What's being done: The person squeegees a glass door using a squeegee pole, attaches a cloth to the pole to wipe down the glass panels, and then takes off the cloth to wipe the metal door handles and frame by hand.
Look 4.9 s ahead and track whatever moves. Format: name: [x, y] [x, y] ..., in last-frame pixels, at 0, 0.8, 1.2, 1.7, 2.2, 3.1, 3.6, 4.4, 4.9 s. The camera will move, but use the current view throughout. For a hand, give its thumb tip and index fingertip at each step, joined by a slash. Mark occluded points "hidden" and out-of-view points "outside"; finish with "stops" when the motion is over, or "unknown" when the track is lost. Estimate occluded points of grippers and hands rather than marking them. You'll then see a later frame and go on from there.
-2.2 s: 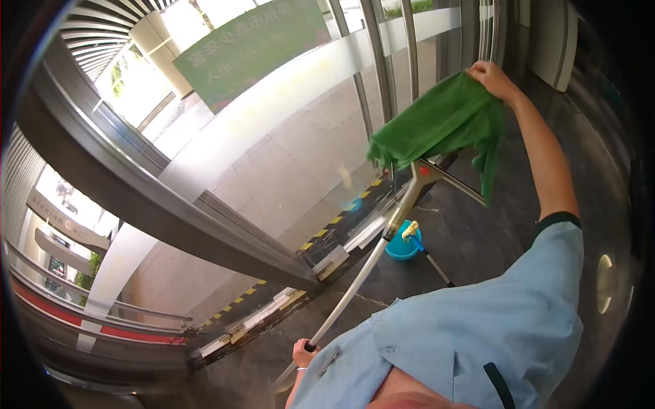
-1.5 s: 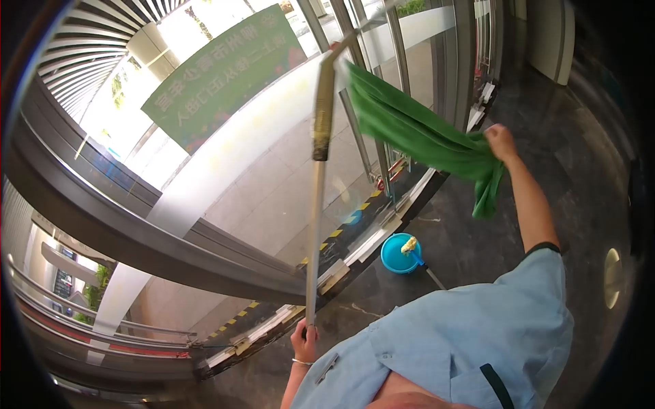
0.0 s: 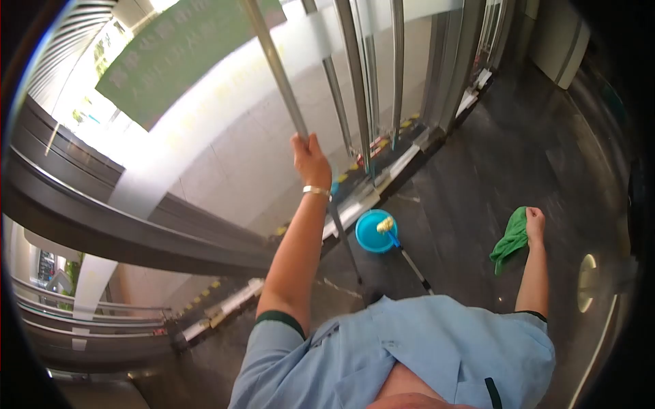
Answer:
green cleaning cloth: [511, 238] [433, 245] [311, 296] [232, 372] [206, 358] [185, 329] [196, 322] [209, 318] [229, 313]
long-handled metal squeegee: [292, 107] [347, 136] [307, 263] stops
left hand: [312, 135]/[307, 140] [341, 150]/[296, 141] [317, 293]/[318, 286] [231, 366]/[236, 366] [204, 360]/[207, 355] [187, 338]/[188, 334] [187, 325]/[186, 323] [199, 307]/[207, 306] [223, 313]/[226, 307]
right hand: [529, 207]/[527, 209] [447, 221]/[446, 225] [316, 301]/[304, 288] [306, 396]/[304, 387] [225, 354]/[228, 344] [184, 339]/[184, 338] [202, 312]/[202, 310] [214, 314]/[215, 311] [229, 297]/[228, 298]

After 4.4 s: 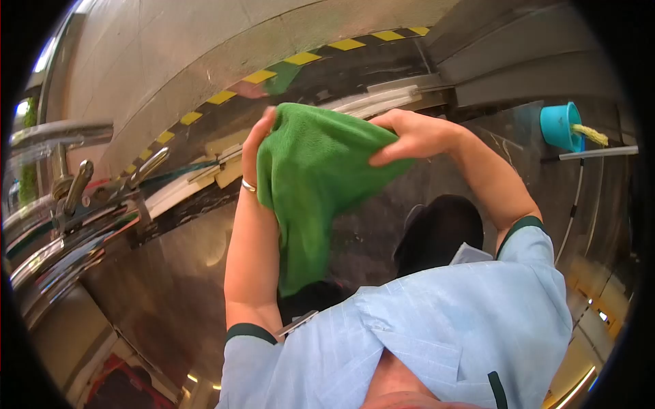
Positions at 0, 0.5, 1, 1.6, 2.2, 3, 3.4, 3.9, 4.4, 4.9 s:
green cleaning cloth: [312, 174] [376, 155] [369, 119] [456, 85] [331, 114] [173, 151] [249, 158] [340, 126] [411, 110] [473, 85]
left hand: [256, 112]/[306, 112] [360, 154]/[354, 132] [402, 150]/[398, 129] [183, 164]/[195, 152] [74, 227]/[77, 222] [79, 224]/[80, 224] [92, 214]/[82, 223] [95, 222]/[84, 231] [74, 241]/[67, 247] [93, 219]/[78, 238]
right hand: [374, 156]/[358, 143] [400, 100]/[388, 104] [395, 110]/[375, 115] [478, 79]/[471, 83] [350, 95]/[341, 96] [182, 140]/[169, 121] [265, 150]/[248, 143] [355, 120]/[343, 117] [428, 105]/[418, 94] [491, 78]/[487, 75]

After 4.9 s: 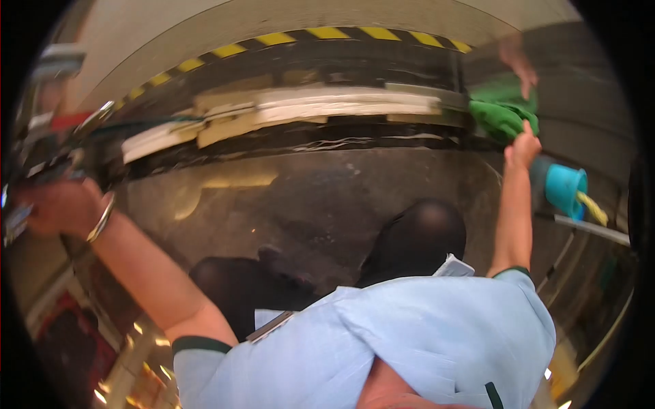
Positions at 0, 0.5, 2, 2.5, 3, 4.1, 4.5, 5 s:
green cleaning cloth: [501, 119] [346, 97] hidden [63, 101] hidden [20, 214] [31, 203] [36, 228]
left hand: [46, 162]/[29, 182] [22, 177]/[26, 175] [55, 173]/[59, 181] [53, 184]/[53, 189] [49, 202]/[39, 177] unknown
right hand: [523, 118]/[519, 115] [373, 85]/[372, 81] [54, 173]/[48, 146] [66, 137]/[63, 63] unknown

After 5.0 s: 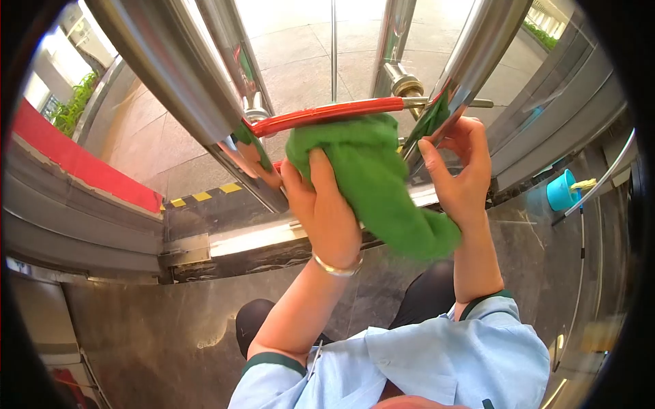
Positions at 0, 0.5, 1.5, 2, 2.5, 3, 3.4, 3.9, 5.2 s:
green cleaning cloth: [368, 179] [405, 135] [377, 167] [220, 198] [232, 205] [313, 238] [316, 173] [320, 184] [266, 210]
left hand: [323, 153]/[318, 145] [390, 139]/[399, 105] [357, 188]/[366, 146] [190, 175]/[192, 150] [207, 167]/[213, 144] [317, 266]/[313, 231] [278, 197]/[265, 169] [284, 188]/[273, 179] [270, 237]/[255, 195]
right hand: [427, 144]/[446, 121] [427, 146]/[448, 122] [426, 144]/[441, 122] [425, 144]/[443, 125] [428, 146]/[445, 124] [320, 256]/[314, 220] [331, 168]/[338, 151] [322, 175]/[345, 165] [275, 209]/[265, 210]

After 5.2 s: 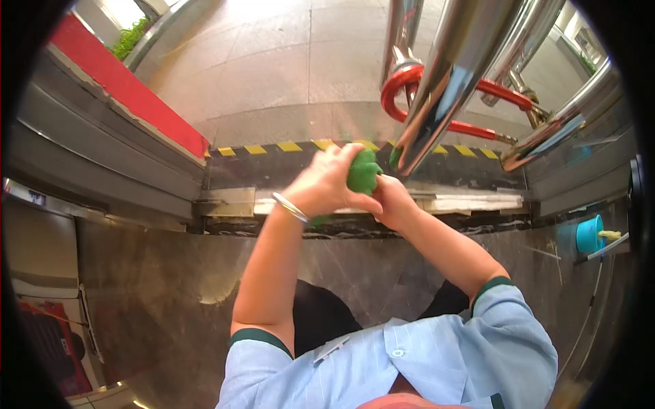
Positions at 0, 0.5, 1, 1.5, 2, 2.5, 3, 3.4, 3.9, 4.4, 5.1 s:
green cleaning cloth: [362, 172] [397, 33] [355, 122] [143, 72] [128, 149] [155, 185] [198, 201] [203, 203] [223, 205] [261, 208] [354, 207]
left hand: [368, 200]/[359, 152] [432, 62]/outside [346, 158]/[368, 136] [126, 72]/[84, 53] [140, 141]/[106, 142] [146, 181]/[134, 187] [182, 198]/[176, 212] [190, 198]/[186, 211] [212, 200]/[212, 205] [252, 199]/[253, 200] [346, 201]/[349, 198]
right hand: [368, 173]/[355, 172] [448, 144]/[470, 97] [418, 105]/[440, 104] [410, 101]/[427, 88] [418, 97]/[434, 78] [493, 110]/[495, 91] [498, 94]/[490, 93] [425, 78]/[422, 82] [505, 95]/[496, 91] [494, 107]/[480, 87] [423, 118]/[427, 99]

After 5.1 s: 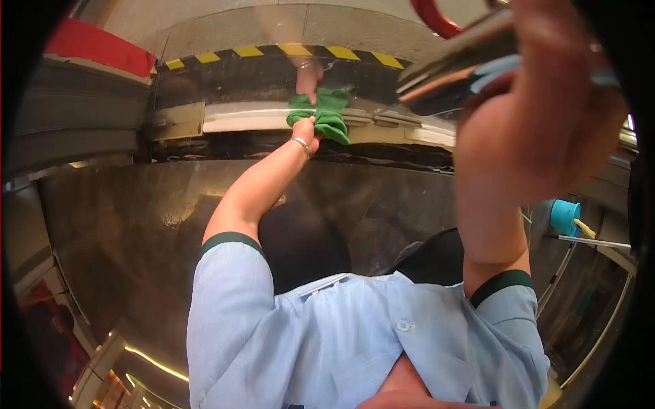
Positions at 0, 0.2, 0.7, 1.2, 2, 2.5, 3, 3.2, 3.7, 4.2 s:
green cleaning cloth: [322, 124] [345, 127] [268, 123] [159, 128] [314, 120] [366, 119] [440, 136] [423, 122] [457, 130] [537, 164]
left hand: [313, 116]/[317, 113] [344, 119]/[347, 117] [240, 120]/[245, 119] [144, 129]/[143, 131] [307, 114]/[307, 110] [367, 131]/[364, 132] [406, 111]/[389, 113] [395, 98]/[382, 104] [503, 105]/[461, 47] [462, 36]/[448, 74]
right hand: [500, 22]/outside [483, 15]/outside [527, 14]/outside unknown

